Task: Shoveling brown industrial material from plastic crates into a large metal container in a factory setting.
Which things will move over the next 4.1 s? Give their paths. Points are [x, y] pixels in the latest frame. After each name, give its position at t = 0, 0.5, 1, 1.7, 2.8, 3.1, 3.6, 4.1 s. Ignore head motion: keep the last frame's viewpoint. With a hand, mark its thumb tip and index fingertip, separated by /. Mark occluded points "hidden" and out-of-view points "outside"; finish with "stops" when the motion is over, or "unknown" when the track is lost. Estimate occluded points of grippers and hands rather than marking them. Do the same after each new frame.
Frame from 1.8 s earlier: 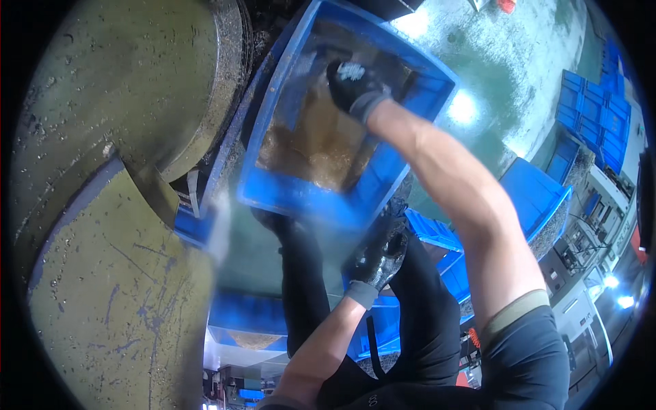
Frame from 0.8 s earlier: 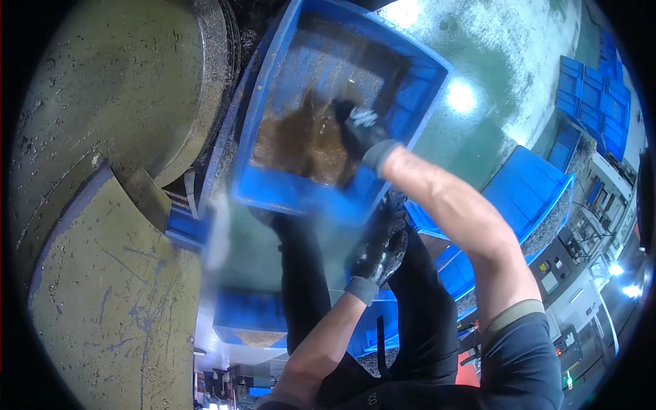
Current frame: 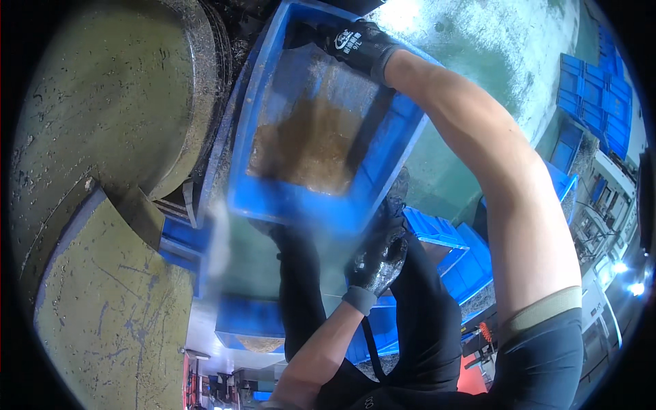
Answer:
blue plastic crate with brown sludge: [323, 118] [323, 118] [323, 118] [323, 118] [305, 131] [347, 133] [589, 358] hidden
metal scraper with wooden handle: [301, 36] [381, 76] [362, 115] [352, 125] [451, 229] [462, 296] [488, 310] [552, 318]
left hand: [398, 245]/[396, 234] [394, 244]/[392, 235] [373, 240]/[378, 234] [375, 252]/[377, 241] [357, 48]/[355, 47] [401, 45]/[391, 42] unknown
right hand: [322, 36]/[313, 31] [404, 84]/[402, 82] [379, 135]/[379, 130] [374, 133]/[371, 121] [448, 273]/[456, 252] [447, 327]/[452, 312] [474, 328]/[475, 320] [548, 331]/[542, 317]

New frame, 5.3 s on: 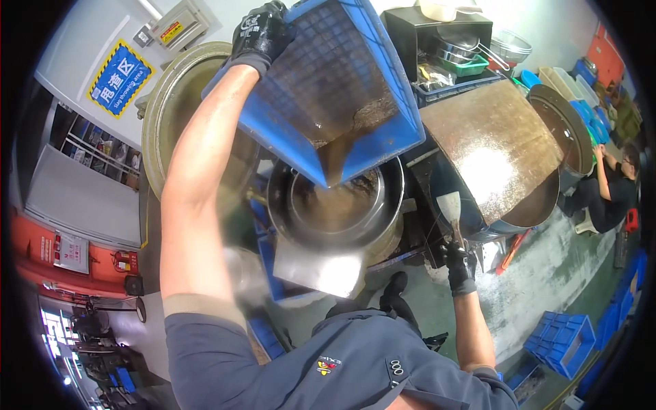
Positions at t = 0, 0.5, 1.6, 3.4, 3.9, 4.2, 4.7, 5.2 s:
blue plastic crate with brown sludge: [328, 92] [323, 102] [314, 108] [295, 110] [293, 108] [315, 104] [309, 102] [306, 101]
metal scraper with wooden handle: [452, 215] [415, 189] [403, 145] hidden hidden hidden hidden hidden
left hand: [290, 25]/[284, 11] [296, 43]/[292, 33] [292, 53]/[289, 51] [300, 47]/[304, 50] [288, 54]/[294, 56] [299, 54]/[303, 55] [296, 54]/[300, 52] [296, 56]/[297, 54]
right hand: [455, 239]/[452, 234] [422, 209]/[429, 196] [411, 138]/[419, 142] [392, 95]/[397, 85] [370, 116]/[374, 106] [324, 148]/[325, 132] [357, 128]/[363, 128] [360, 94]/[368, 90]

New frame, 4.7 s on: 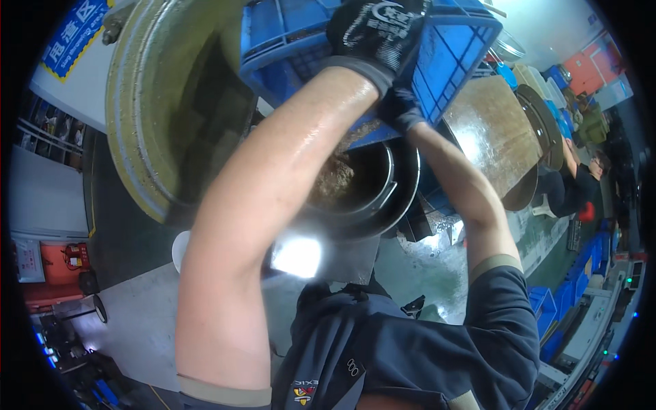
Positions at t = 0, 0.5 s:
right hand: [378, 100]/[381, 101] [385, 64]/[391, 62]

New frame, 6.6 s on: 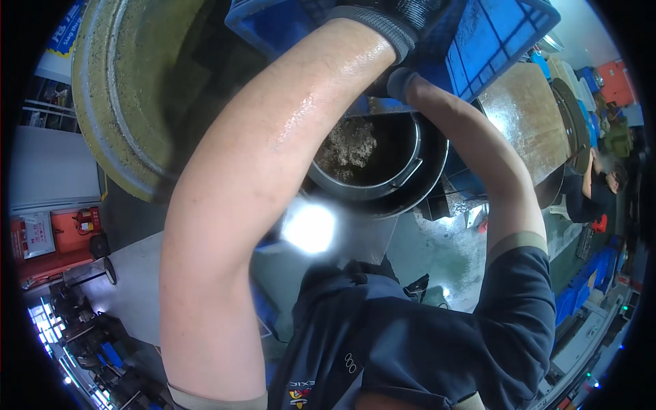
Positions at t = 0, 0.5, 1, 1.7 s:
right hand: [351, 69]/[351, 66] [341, 82]/[344, 72] [337, 107]/[331, 102] [377, 69]/[371, 65]

